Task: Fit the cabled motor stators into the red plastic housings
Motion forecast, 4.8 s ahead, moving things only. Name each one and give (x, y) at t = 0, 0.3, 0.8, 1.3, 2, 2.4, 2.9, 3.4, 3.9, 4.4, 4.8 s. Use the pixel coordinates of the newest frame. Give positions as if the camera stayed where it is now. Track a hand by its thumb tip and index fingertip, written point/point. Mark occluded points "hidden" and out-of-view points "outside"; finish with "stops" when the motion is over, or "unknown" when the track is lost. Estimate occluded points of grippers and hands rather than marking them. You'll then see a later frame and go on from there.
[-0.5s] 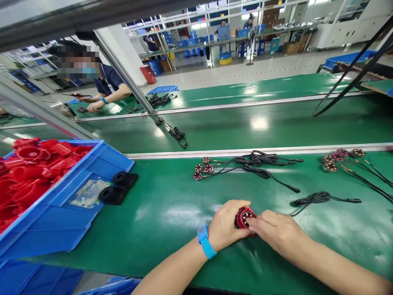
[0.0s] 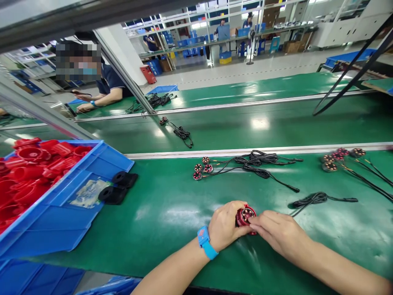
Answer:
red plastic housing: (242, 219) (242, 218) (251, 219) (256, 222) (250, 222) (253, 223) (253, 224) (251, 222) (251, 225) (313, 198) outside
motor stator with black cable: (248, 216) (248, 215) (250, 220) (254, 221) (254, 220) (257, 221) (257, 221) (253, 220) (252, 221) (319, 201) outside
left hand: (258, 230)/(247, 208) (258, 229)/(247, 207) (259, 236)/(252, 217) (263, 237)/(255, 219) (261, 241)/(252, 212) (265, 242)/(256, 215) (266, 242)/(256, 214) (260, 238)/(256, 228) (258, 241)/(255, 228) (257, 243)/(258, 216) (255, 239)/(262, 224)
right hand: (257, 227)/(251, 226) (256, 227)/(250, 226) (265, 224)/(267, 222) (261, 210)/(257, 208) (259, 210)/(259, 213) (261, 212)/(260, 217) (259, 213)/(259, 217) (257, 215)/(256, 217) (259, 220)/(256, 220) (338, 206)/(334, 203) outside

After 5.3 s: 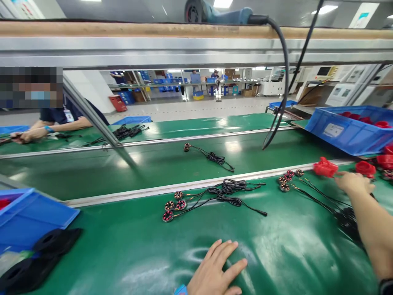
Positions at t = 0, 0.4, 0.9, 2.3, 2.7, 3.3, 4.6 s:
motor stator with black cable: (214, 157) (214, 157) (210, 163) (218, 153) (199, 176) (231, 182) (231, 182)
bunch of cabled motor stators: (222, 192) (222, 192) (222, 192) (222, 192) (222, 192) (220, 193) (233, 205)
left hand: (243, 294)/(245, 262) (242, 284)/(247, 262) (240, 270)/(246, 258) unknown

